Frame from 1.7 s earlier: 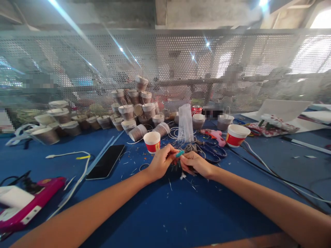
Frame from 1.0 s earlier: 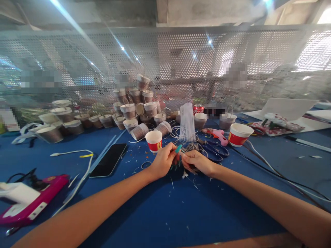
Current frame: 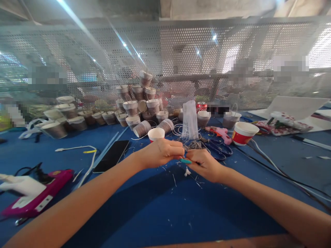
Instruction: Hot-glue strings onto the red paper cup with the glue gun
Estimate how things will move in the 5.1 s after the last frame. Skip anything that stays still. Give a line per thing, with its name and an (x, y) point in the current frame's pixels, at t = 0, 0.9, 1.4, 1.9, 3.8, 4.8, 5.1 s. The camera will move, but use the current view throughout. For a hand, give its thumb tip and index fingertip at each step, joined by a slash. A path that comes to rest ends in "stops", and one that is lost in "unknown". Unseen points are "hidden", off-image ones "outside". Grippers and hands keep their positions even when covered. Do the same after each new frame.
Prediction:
red paper cup: (156, 136) (156, 136) (156, 136) (156, 136) (168, 152) (184, 153) (183, 153)
piece of brown twine: (185, 153) (187, 151) (194, 149) (191, 147) hidden hidden hidden
left hand: (181, 156)/(178, 161) (186, 160)/(188, 140) (186, 164)/(195, 146) (187, 157)/(191, 142) (160, 158)/(173, 141) (187, 164)/(186, 143) (187, 164)/(186, 144)
right hand: (183, 162)/(197, 169) (190, 154)/(198, 159) (196, 152)/(201, 157) (197, 145)/(205, 151) (215, 134)/(224, 132) (211, 134)/(225, 134) (233, 154)/(240, 138)

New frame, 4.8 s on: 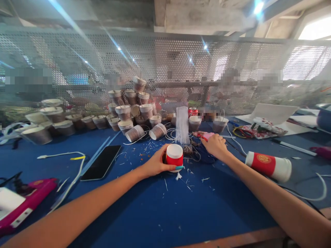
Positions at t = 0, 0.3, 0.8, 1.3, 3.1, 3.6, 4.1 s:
red paper cup: (175, 158) (174, 158) (174, 157) (173, 158) (173, 157) (174, 157) (169, 150)
red paper cup: (268, 166) (268, 166) (246, 133) (215, 129) (222, 128) stops
pink hot glue gun: (208, 136) (207, 141) (207, 141) (207, 141) (207, 141) (209, 137) (222, 133)
left hand: (178, 169)/(177, 148) (177, 169)/(177, 149) (177, 168)/(177, 149) (177, 169)/(177, 149) (177, 169)/(178, 149) (177, 169)/(178, 149) (175, 160)/(166, 137)
right hand: (202, 139)/(214, 138) (220, 158)/(226, 143) (239, 128)/(241, 120) (213, 123)/(219, 120) (202, 143)/(208, 145) (212, 139)/(215, 137) (219, 140)/(217, 142)

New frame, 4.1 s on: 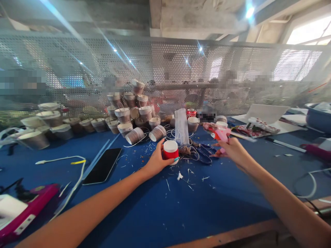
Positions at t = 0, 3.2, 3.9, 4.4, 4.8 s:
pink hot glue gun: (220, 134) hidden (205, 117) (203, 129) (199, 133)
right hand: (218, 141)/(216, 142) (224, 137)/(224, 146) (194, 138)/(196, 142) (189, 143)/(199, 146) (191, 145)/(199, 149)

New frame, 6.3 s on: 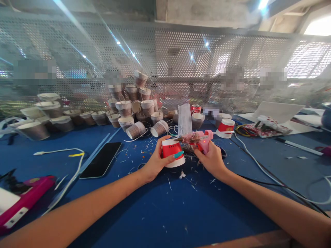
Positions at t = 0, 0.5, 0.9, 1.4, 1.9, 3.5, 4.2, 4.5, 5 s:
red paper cup: (173, 152) (173, 151) (173, 151) (172, 152) (172, 151) (165, 145) (154, 140) (149, 138) (138, 133)
pink hot glue gun: (201, 139) (201, 139) (202, 138) (203, 139) (203, 138) hidden (216, 137) (226, 143) (226, 143)
piece of brown twine: (141, 165) (141, 165) (141, 165) (141, 165) (141, 165) (141, 165) (141, 165) (141, 165) (149, 164)
left hand: (176, 155)/(169, 137) (176, 155)/(169, 138) (176, 155)/(169, 137) (176, 154)/(169, 138) (176, 154)/(169, 138) (171, 146)/(163, 138) (159, 138)/(152, 133) (154, 137)/(147, 134) (142, 131)/(135, 129)

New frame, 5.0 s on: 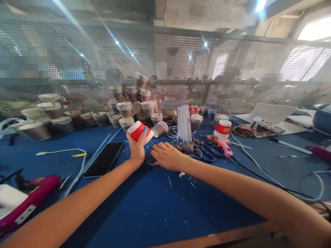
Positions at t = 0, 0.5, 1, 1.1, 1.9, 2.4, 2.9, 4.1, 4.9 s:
red paper cup: (140, 134) (141, 135) (156, 137) (162, 141) stops
piece of brown twine: (152, 163) (151, 161) (173, 142) (178, 151) (182, 152) (180, 151) (176, 161) (176, 153) (178, 156)
left hand: (144, 132)/(137, 130) (145, 133)/(139, 130) (161, 140)/(155, 131) (166, 147)/(162, 135) (181, 159)/(184, 146) (177, 162)/(171, 168) (177, 159)/(173, 164) (172, 156)/(169, 158) (176, 159)/(171, 155)
right hand: (153, 166)/(154, 155) (153, 161)/(157, 161) (174, 137)/(178, 148) (178, 142)/(182, 152) (184, 148)/(189, 154) (184, 139)/(191, 147) (176, 164)/(183, 169) (180, 148)/(191, 156) (180, 142)/(174, 160)

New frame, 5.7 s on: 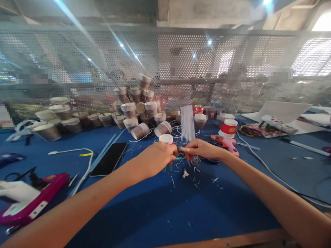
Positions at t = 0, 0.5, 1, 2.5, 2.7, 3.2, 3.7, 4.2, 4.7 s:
red paper cup: (166, 141) (166, 141) (166, 141) (177, 153) stops
piece of brown twine: (179, 154) (182, 161) (191, 156) (192, 163) stops
left hand: (175, 157)/(175, 159) (177, 161)/(177, 152) (182, 153)/(180, 136) (180, 160)/(180, 141) (180, 161)/(178, 136) (175, 154)/(174, 134) (172, 152)/(172, 134) stops
right hand: (183, 149)/(188, 162) (175, 161)/(183, 167) (184, 142)/(188, 152) (185, 147)/(187, 154) (184, 147)/(186, 155) stops

